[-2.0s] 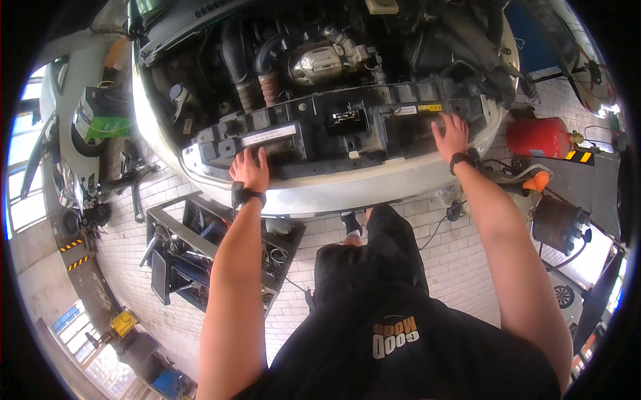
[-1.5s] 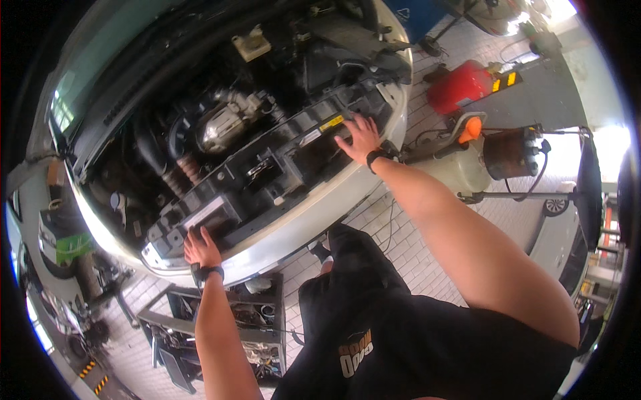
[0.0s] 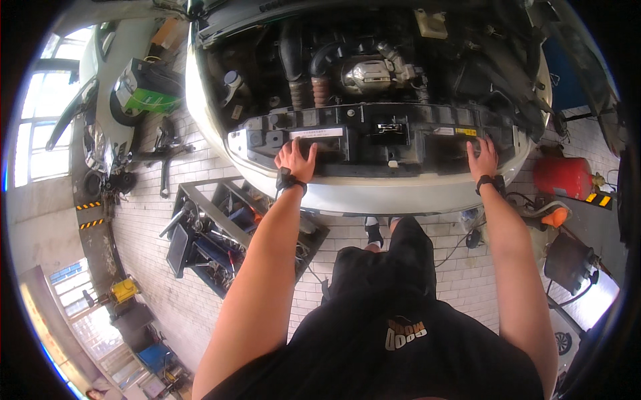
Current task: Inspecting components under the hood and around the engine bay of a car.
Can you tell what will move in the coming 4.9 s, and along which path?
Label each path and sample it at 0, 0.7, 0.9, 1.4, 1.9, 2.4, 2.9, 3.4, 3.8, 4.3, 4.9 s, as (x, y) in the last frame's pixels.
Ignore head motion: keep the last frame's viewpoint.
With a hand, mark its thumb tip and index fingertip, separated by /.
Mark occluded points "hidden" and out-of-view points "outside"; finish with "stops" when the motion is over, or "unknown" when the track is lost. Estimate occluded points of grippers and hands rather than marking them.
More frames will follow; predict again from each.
left hand: (314, 146)/(296, 138) (310, 147)/(293, 139) (312, 146)/(294, 138) (309, 147)/(293, 140) (305, 149)/(293, 143) (299, 155)/(290, 147) (302, 155)/(294, 145) (300, 154)/(291, 145) (303, 151)/(293, 144) stops
right hand: (470, 144)/(479, 137) (466, 145)/(476, 139) (467, 145)/(478, 140) (466, 145)/(478, 140) (470, 149)/(478, 142) (446, 35)/(454, 30) (436, 33)/(445, 25) (490, 122)/(492, 114) (478, 146)/(484, 138) stops

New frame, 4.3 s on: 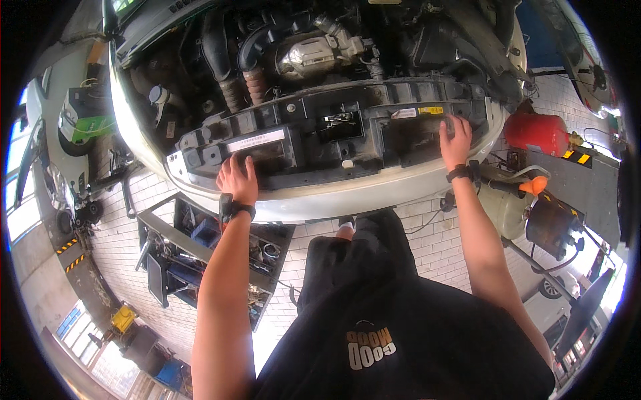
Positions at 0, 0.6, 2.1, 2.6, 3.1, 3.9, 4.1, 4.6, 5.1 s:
left hand: (249, 160)/(236, 154) (247, 163)/(232, 155) (242, 162)/(228, 152) (247, 146)/(226, 138) (435, 271)/(442, 256) (444, 295)/(440, 288) (456, 304)/(452, 298) (474, 292)/(469, 288) (492, 284)/(486, 280)
right hand: (443, 124)/(450, 115) (441, 127)/(447, 118) (432, 131)/(443, 120) (412, 284)/(424, 281) (347, 341)/(343, 340) (367, 355)/(363, 354) (362, 350)/(358, 348) (386, 367)/(380, 364) (431, 350)/(426, 349)

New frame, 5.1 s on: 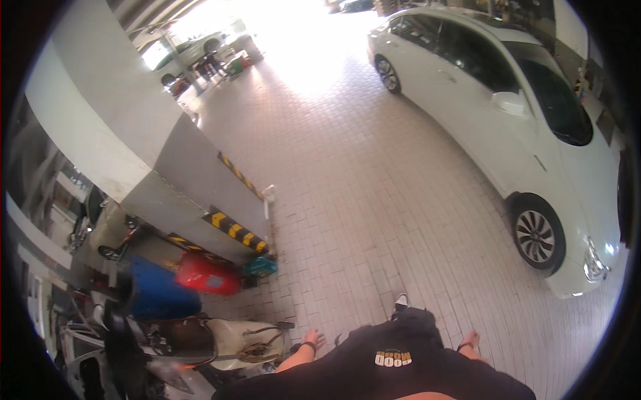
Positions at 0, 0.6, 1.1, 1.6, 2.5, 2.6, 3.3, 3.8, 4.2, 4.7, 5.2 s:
left hand: (313, 326)/(318, 329) (319, 258)/(322, 264) (308, 161)/(309, 166) (308, 140)/(307, 148) (305, 80)/(306, 83) (304, 78)/(304, 81) (297, 70)/(298, 74) (299, 59)/(299, 62) (301, 55)/(302, 58) (308, 44)/(308, 47) (312, 40)/(312, 43)
right hand: (472, 330)/(474, 333) (428, 193)/(433, 194) (442, 199)/(445, 204) (385, 100)/(387, 103) (356, 66)/(358, 67) (354, 64)/(355, 66) (349, 59)/(351, 61) (345, 58)/(345, 59) (340, 38)/(340, 40) (348, 41)/(348, 42) (348, 36)/(347, 37)

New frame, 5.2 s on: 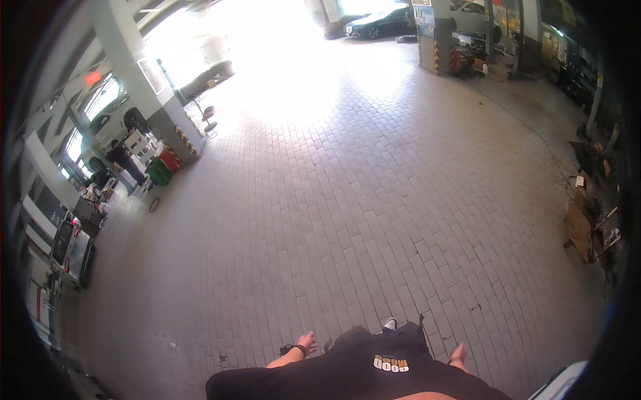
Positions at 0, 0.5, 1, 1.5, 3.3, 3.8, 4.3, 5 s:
left hand: (311, 332)/(312, 334) (326, 262)/(328, 269) (340, 163)/(339, 170) (339, 145)/(339, 151) unknown
right hand: (463, 342)/(458, 347) (448, 207)/(448, 211) (458, 223)/(454, 226) (423, 102)/(422, 105) (410, 74)/(408, 75) (408, 58)/(408, 60) (407, 54)/(407, 57) (407, 52)/(406, 54)

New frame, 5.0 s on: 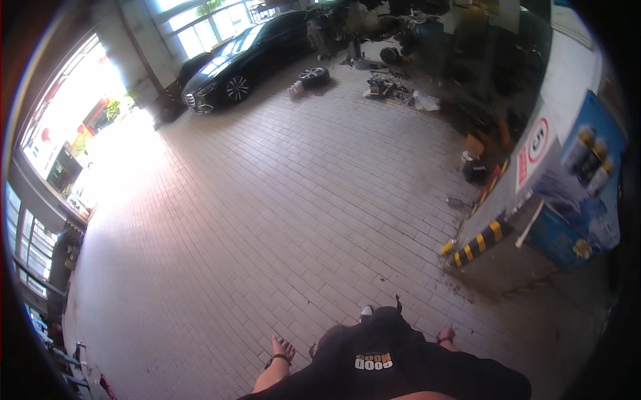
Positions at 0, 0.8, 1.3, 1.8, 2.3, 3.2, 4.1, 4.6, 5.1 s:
black wiring harness with connectors: hidden hidden (316, 59) (316, 59) (316, 59) (318, 59) (299, 50) (295, 47) (292, 43)
left hand: (272, 335)/(283, 339) (259, 181)/(266, 187) (251, 171)/(258, 179) (247, 146)/(255, 155) (251, 96)/(255, 101) (271, 69)/(274, 71) (296, 57)/(297, 58) (291, 48)/(293, 49) (289, 42)/(291, 42)
right hand: (450, 321)/(444, 326) (421, 240)/(419, 246) (372, 158)/(370, 161) (330, 94)/(330, 97) (341, 112)/(338, 114) (317, 59)/(319, 61) (298, 46)/(298, 47) (298, 45)/(298, 47) (290, 44)/(291, 45)

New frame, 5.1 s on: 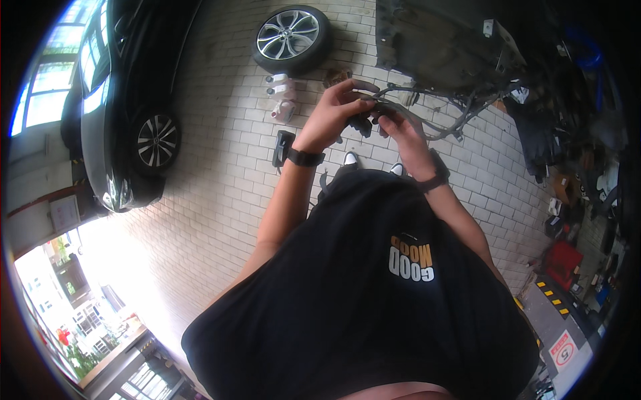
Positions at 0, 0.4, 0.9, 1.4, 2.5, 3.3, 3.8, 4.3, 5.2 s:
black wiring harness with connectors: (391, 105) (376, 106) (361, 102) (365, 105) (375, 106) (369, 104) (387, 98) (377, 113) (422, 102)
left hand: (369, 103)/(373, 89) (363, 112)/(358, 79) (300, 106)/(296, 87) (300, 100)/(315, 100) (351, 111)/(348, 102) (345, 97)/(341, 93) (340, 96)/(342, 81) (348, 97)/(349, 80) (364, 110)/(368, 100)
right hand: (381, 120)/(376, 109) (384, 111)/(366, 110) (396, 101)/(375, 98) (413, 103)/(390, 103) (380, 108)/(368, 101) (377, 109)/(366, 107) (412, 91)/(393, 89) (372, 112)/(359, 114) (460, 102)/(456, 88)

